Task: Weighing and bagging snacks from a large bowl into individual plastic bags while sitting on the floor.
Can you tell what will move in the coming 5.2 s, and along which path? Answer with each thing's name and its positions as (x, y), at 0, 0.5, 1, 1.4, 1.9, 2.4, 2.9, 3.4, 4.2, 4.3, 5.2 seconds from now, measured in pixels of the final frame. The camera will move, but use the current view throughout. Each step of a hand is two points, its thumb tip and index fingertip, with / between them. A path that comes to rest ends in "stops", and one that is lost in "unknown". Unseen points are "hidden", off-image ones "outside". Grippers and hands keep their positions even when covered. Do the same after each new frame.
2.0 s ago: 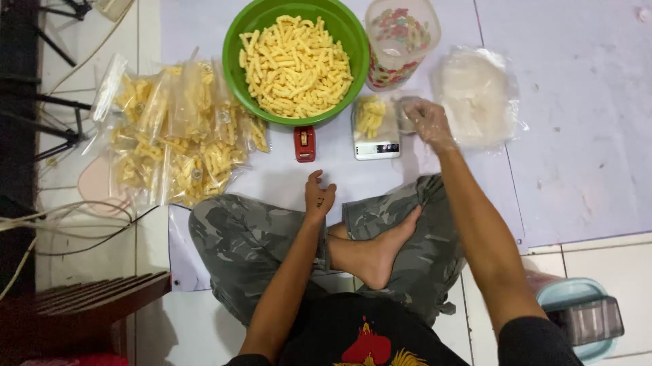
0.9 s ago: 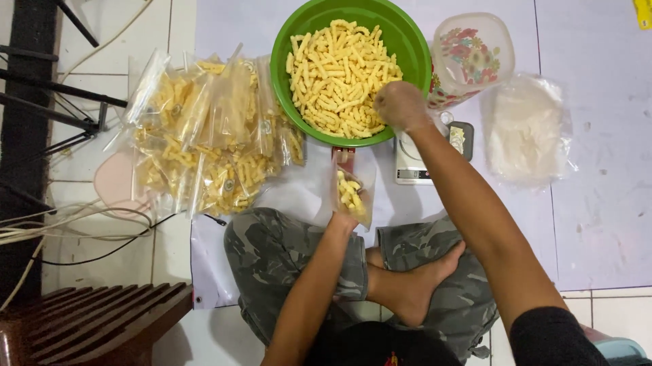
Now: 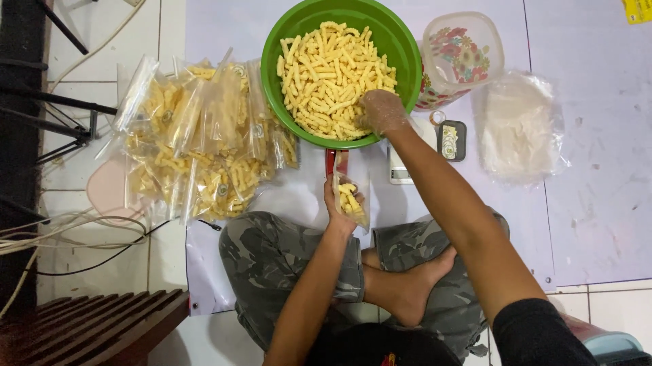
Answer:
clear plastic bag of yellow snacks: (351, 197) (350, 192) (357, 192) (380, 178) (432, 216) (461, 228) (450, 217) (388, 217) (439, 244) (443, 246) (451, 264)
left hand: (327, 172)/(340, 184) (325, 171)/(341, 180) (331, 171)/(347, 180) (332, 179)/(355, 162) (434, 266)/(410, 193) (457, 277)/(446, 212) (433, 255)/(425, 210) (394, 236)/(439, 228) (385, 235)/(393, 221) (387, 237)/(392, 227) (414, 225)/(376, 188)
right hand: (356, 124)/(366, 111) (365, 98)/(366, 92) (373, 191)/(364, 171) (405, 236)/(428, 173) (475, 208)/(463, 200) (457, 243)/(465, 201) (488, 253)/(485, 212) (514, 243)/(503, 181) (498, 246)/(485, 239) (505, 241)/(491, 237) (507, 255)/(496, 250)

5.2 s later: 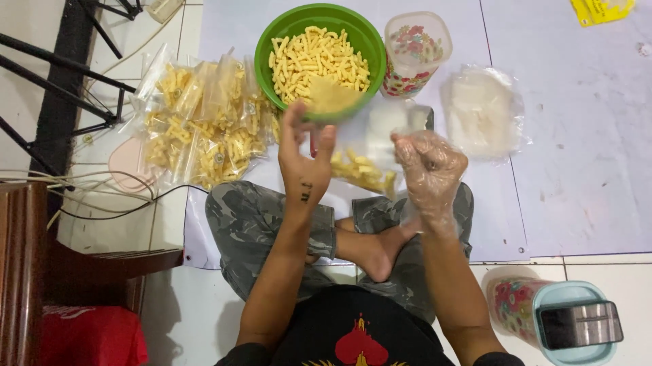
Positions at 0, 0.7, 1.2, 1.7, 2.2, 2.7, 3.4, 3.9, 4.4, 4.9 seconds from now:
clear plastic bag of yellow snacks: (359, 155) (382, 149) (388, 155) (382, 165) (375, 170) (381, 165) (392, 166) (384, 167) (384, 174) (374, 167)
left hand: (331, 127)/(302, 101) (362, 142)/(377, 133) (355, 146)/(370, 140) (356, 147)/(367, 136) (341, 143)/(358, 138) (326, 142)/(345, 153) (362, 152)/(367, 144) (365, 166)/(356, 125) (347, 151)/(363, 146) (350, 151)/(351, 129)
right hand: (396, 139)/(394, 142) (427, 115)/(443, 100) (413, 137)/(411, 126) (414, 144)/(410, 134) (421, 149)/(414, 143) (436, 148)/(422, 151) (427, 136)/(425, 130) (416, 147)/(411, 139) (426, 142)/(419, 139) (410, 148)/(417, 122)

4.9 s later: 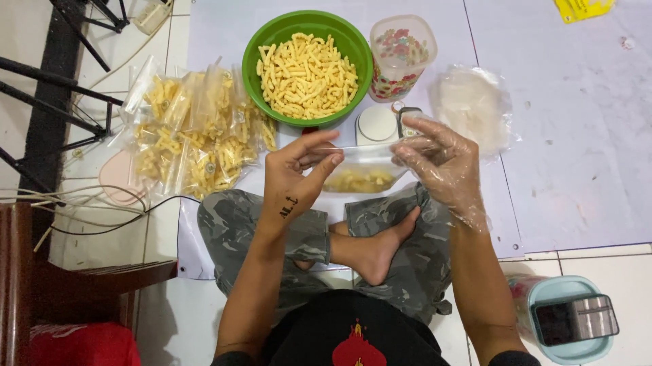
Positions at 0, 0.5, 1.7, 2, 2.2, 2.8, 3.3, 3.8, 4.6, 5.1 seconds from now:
left hand: (337, 156)/(337, 134) (320, 148)/(340, 149) (341, 154)/(349, 147) (343, 156)/(350, 145) (335, 150)/(339, 147) (338, 159)/(346, 144) (326, 146)/(339, 143) (330, 145)/(334, 125) (337, 151)/(337, 130) (329, 149)/(341, 148)
right hand: (398, 150)/(403, 124) (407, 148)/(401, 150) (396, 159)/(404, 129) (394, 156)/(395, 151) (400, 158)/(400, 150) (407, 161)/(409, 150) (409, 156)/(409, 151) (406, 155)/(410, 139) (398, 158)/(401, 140) (409, 161)/(412, 160)

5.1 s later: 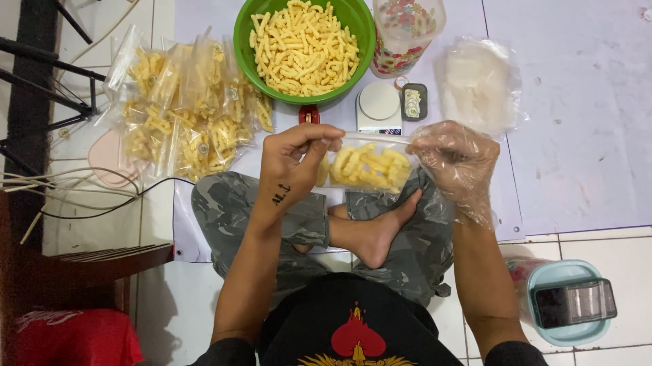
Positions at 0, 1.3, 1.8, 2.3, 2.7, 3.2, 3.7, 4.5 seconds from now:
clear plastic bag of yellow snacks: (367, 165) (375, 173) (383, 179) (385, 139) (374, 133) (379, 153) (389, 168) (383, 168)
left hand: (329, 135)/(343, 135) (357, 141)/(363, 142) (367, 149)/(375, 152) (295, 144)/(280, 130) (301, 211)/(281, 193) (299, 140)/(292, 138) (300, 126)/(297, 132) (307, 130)/(307, 140)
right hand: (415, 149)/(418, 148) (394, 153)/(388, 152) (413, 194)/(411, 176) (395, 128)/(391, 134) (388, 123)/(389, 137) (395, 142)/(388, 146) (403, 157)/(396, 159) (397, 157)/(389, 162)

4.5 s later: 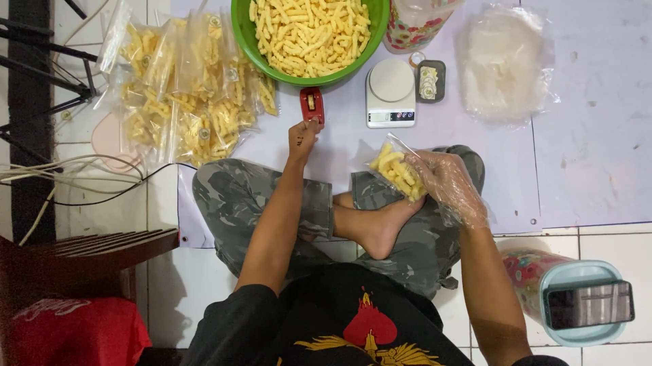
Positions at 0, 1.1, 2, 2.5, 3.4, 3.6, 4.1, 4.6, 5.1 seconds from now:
clear plastic bag of yellow snacks: (398, 171) (398, 166) (398, 180) (402, 187) (411, 187) (416, 190) (415, 191) (415, 191) (414, 198)
left hand: (317, 119)/(318, 131) (344, 147)/(346, 152) (382, 168)/(393, 163) (395, 168)/(399, 139) (391, 174)/(396, 140) (400, 172)/(403, 136) (395, 164)/(400, 140) (401, 165)/(400, 150) (408, 169)/(406, 167)
right hand: (414, 160)/(405, 163) (411, 156)/(404, 158) (417, 161)/(403, 153) (414, 171)/(402, 161) (419, 168)/(407, 162) (419, 170)/(405, 162) (416, 176)/(404, 163) (420, 178)/(406, 165) (423, 181)/(412, 176)

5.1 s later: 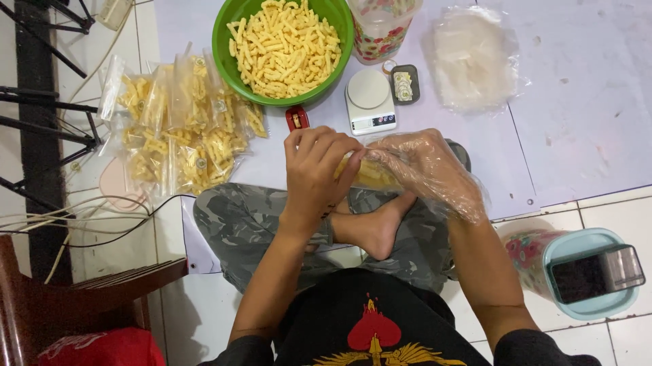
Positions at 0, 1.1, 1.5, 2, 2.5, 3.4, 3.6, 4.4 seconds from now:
clear plastic bag of yellow snacks: (369, 171) (68, 135) (118, 97) (121, 91) stops
left hand: (363, 148)/(362, 147) (50, 143)/(57, 145) (102, 93)/(107, 106) (114, 102)/(85, 82) (219, 158)/(211, 149) (217, 154)/(214, 146) (219, 155)/(217, 145) (240, 148)/(246, 142)
right hand: (379, 158)/(370, 155) (366, 173)/(363, 159) (361, 175)/(357, 163) (410, 158)/(412, 148) (453, 99)/(470, 87) (461, 111)/(458, 107) (477, 94)/(474, 84) (441, 97)/(456, 84)

